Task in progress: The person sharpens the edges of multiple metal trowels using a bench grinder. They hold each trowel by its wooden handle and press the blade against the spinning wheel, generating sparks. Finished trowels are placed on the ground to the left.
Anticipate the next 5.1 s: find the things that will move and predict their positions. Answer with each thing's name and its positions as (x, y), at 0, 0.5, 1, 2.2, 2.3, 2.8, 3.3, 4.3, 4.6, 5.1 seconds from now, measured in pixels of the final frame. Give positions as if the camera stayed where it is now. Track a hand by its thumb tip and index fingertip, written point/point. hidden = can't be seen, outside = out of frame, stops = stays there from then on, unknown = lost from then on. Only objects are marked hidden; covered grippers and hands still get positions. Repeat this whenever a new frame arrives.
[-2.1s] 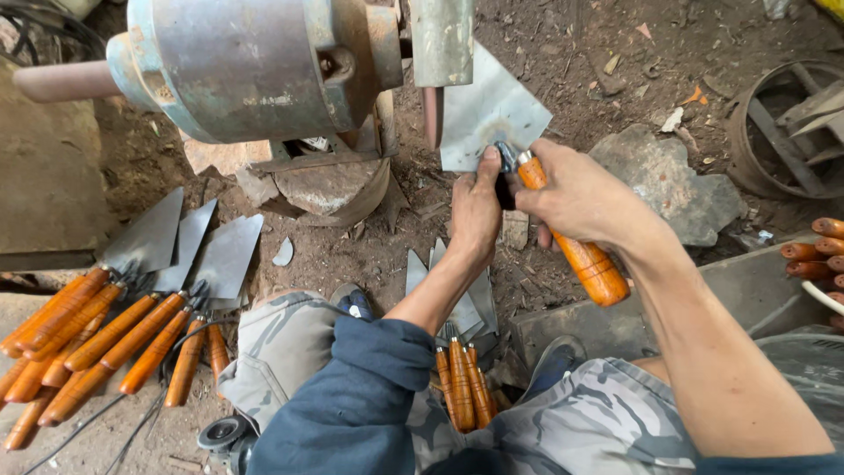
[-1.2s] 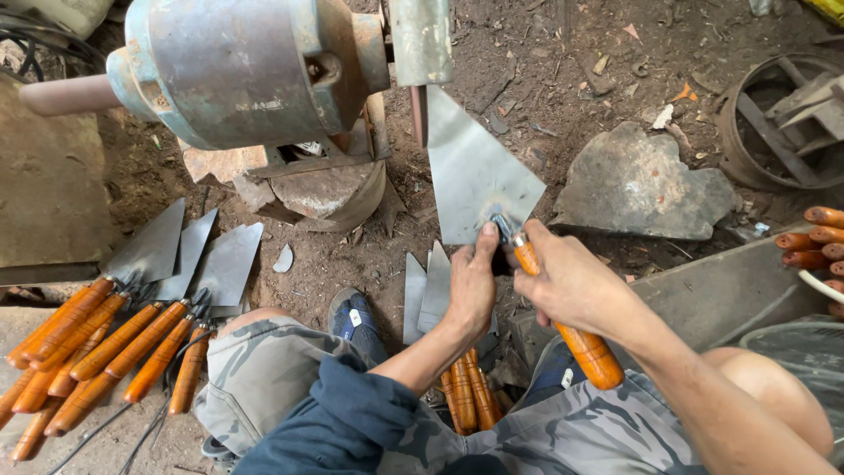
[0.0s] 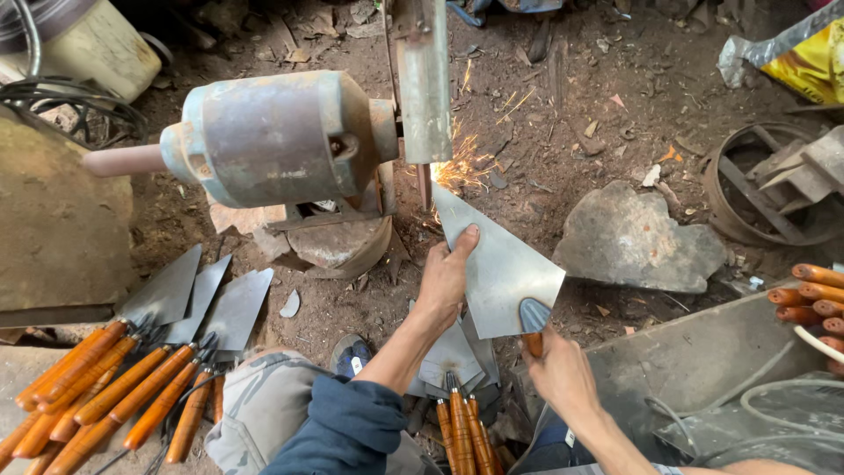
pointed steel trowel with orange wooden handle: (525, 301) (552, 274) (528, 302) (533, 93) (525, 83) (521, 75) (583, 182) (511, 352) (533, 281) (539, 286)
left hand: (474, 228)/(485, 242) (488, 220)/(497, 230) (475, 229)/(487, 247) (499, 135)/(530, 149) (495, 133)/(532, 143) (494, 129)/(530, 138) (511, 183)/(529, 197) (484, 268)/(504, 271) (467, 246)/(487, 258) (479, 258)/(492, 258)
right hand: (525, 344)/(534, 337) (566, 313)/(573, 309) (536, 351)/(542, 351) (562, 96)/(544, 88) (546, 80)/(534, 74) (544, 70)/(532, 64) (628, 211)/(628, 202) (487, 390)/(495, 386) (528, 358)/(545, 339) (523, 362)/(552, 333)

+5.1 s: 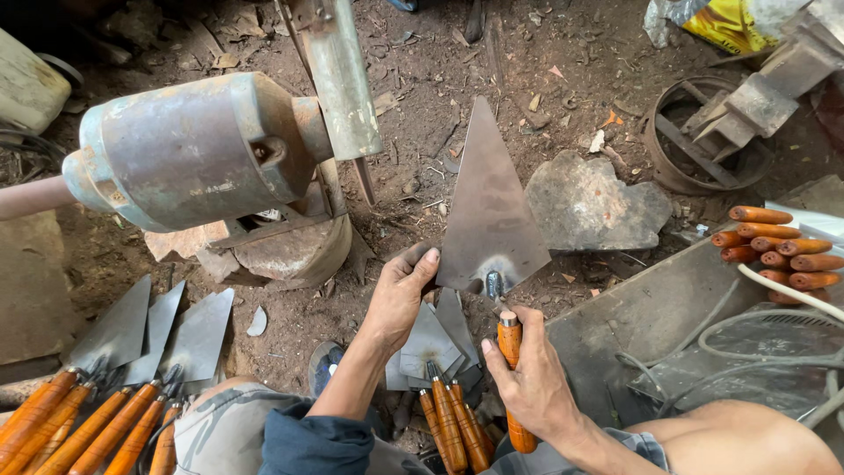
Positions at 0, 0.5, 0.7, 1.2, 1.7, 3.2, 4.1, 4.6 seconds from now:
pointed steel trowel with orange wooden handle: (494, 270) (473, 288) (466, 301) (490, 286) (492, 221) (404, 190) (405, 195) (409, 198)
left hand: (433, 252)/(448, 250) (423, 234)/(435, 233) (419, 220)/(430, 230) (426, 227)/(436, 241) (483, 304)/(472, 276) (358, 276)/(346, 251) (351, 278)/(345, 250) (365, 279)/(353, 255)
right hand: (488, 345)/(512, 314) (487, 352)/(499, 321) (488, 365)/(493, 326) (521, 340)/(524, 309) (509, 277)/(495, 261) (385, 237)/(372, 225) stops

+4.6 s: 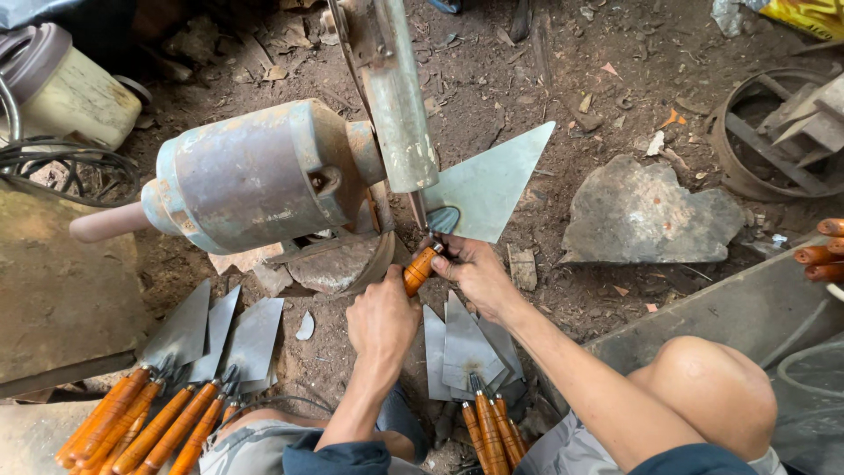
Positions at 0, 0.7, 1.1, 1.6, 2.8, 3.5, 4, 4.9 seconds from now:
pointed steel trowel with orange wooden handle: (455, 214) (454, 203) (460, 186) (461, 181) (483, 226) (442, 197) (446, 239) (475, 351)
left hand: (409, 298)/(396, 273) (409, 288)/(399, 271) (433, 295)/(424, 285) (441, 298)/(435, 294) (462, 289)/(465, 279) (436, 250)/(451, 250) (446, 299)/(455, 295) (227, 393)/(214, 381)
right hand: (431, 257)/(419, 246) (430, 247)/(421, 231) (433, 248)/(431, 233) (432, 243)/(440, 223) (521, 198)/(512, 177) (456, 155)/(453, 121) (468, 215)/(464, 186) (495, 391)/(476, 384)

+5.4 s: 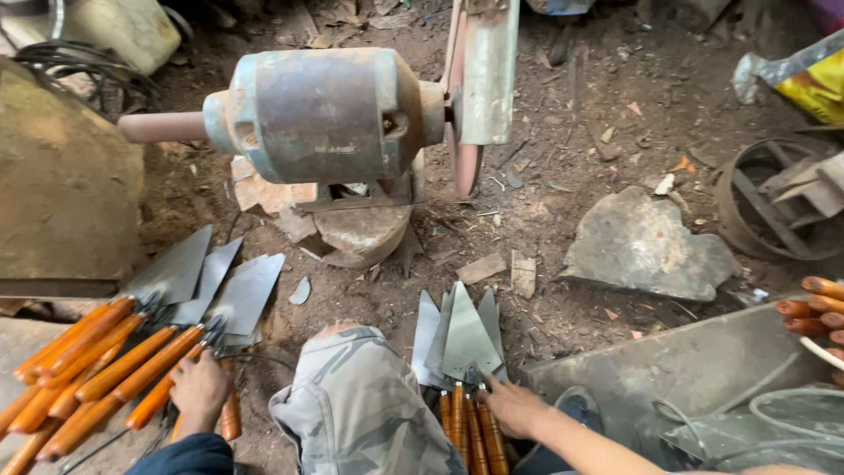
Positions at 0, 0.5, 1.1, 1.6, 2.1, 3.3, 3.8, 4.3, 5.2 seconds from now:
pointed steel trowel with orange wooden handle: (222, 321) (221, 323) (216, 331) (116, 306) (596, 259) (512, 209) (506, 189) (507, 204) (521, 294)
left hand: (231, 356)/(213, 347) (225, 333)/(211, 320) (209, 350)/(178, 350) (265, 371)/(261, 357) (614, 329)/(582, 266) (515, 208)/(530, 230) (503, 189)/(504, 191) (508, 201)/(513, 208) (524, 305)/(523, 329)
right hand: (507, 421)/(481, 392) (535, 362)/(524, 330) (536, 354)/(526, 327) (517, 375)/(500, 330) (566, 332)/(562, 324) (510, 267)/(506, 248) (504, 240)/(501, 228) (509, 258)/(508, 254) (524, 345)/(516, 320)

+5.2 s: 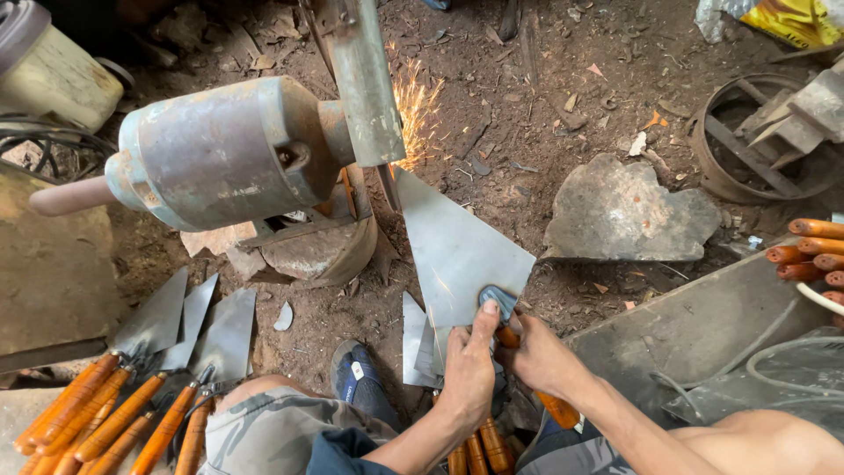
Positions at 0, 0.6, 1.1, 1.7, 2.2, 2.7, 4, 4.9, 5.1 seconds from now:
pointed steel trowel with orange wooden handle: (492, 293) (496, 284) (490, 276) (474, 213) (465, 184) (471, 188) (566, 312) (476, 219) (471, 202)
left hand: (487, 308)/(496, 330) (491, 296)/(507, 327) (484, 288)/(495, 314) (470, 220)/(481, 232) (462, 188)/(475, 200) (466, 193)/(477, 201) (582, 349)/(581, 344) (465, 224)/(473, 242) (461, 206)/(475, 215)
right hand: (497, 347)/(489, 320) (499, 343)/(501, 325) (490, 334)/(490, 318) (483, 272)/(477, 257) (471, 246)/(469, 231) (477, 249)/(474, 230) (564, 418)/(565, 413) (481, 278)/(476, 256) (478, 263)/(469, 241)

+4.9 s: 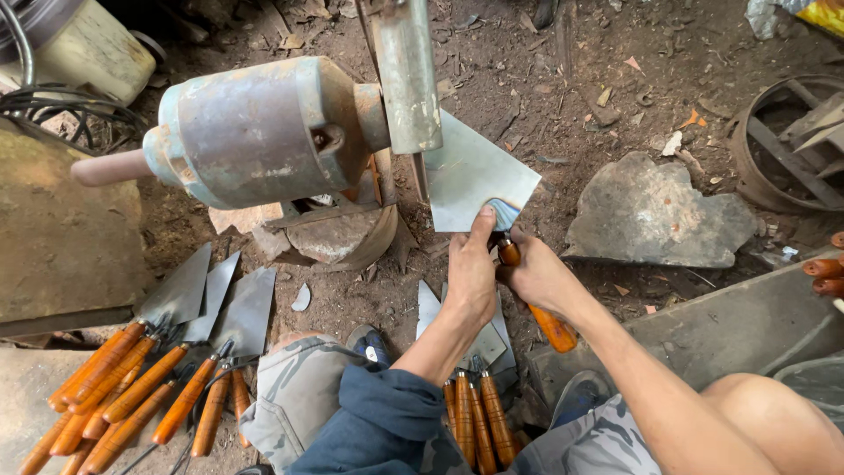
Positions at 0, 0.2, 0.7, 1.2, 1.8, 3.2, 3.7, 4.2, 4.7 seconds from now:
pointed steel trowel with orange wooden handle: (493, 208) (490, 191) (488, 192) (497, 254) (573, 280) (540, 249) (545, 261) (541, 264) (536, 265)
left hand: (483, 212)/(488, 232) (480, 194)/(493, 204) (479, 195)/(489, 207) (487, 265)/(488, 286) (571, 295)/(579, 278) (396, 279)/(371, 272) (363, 241)/(343, 243) (360, 244)/(338, 237) (361, 244)/(336, 238)
right hand: (496, 268)/(491, 246) (493, 253)/(485, 231) (495, 254)/(491, 244) (505, 311)/(498, 296) (561, 372)/(571, 368) (521, 315)/(534, 313) (528, 332)/(540, 329) stops

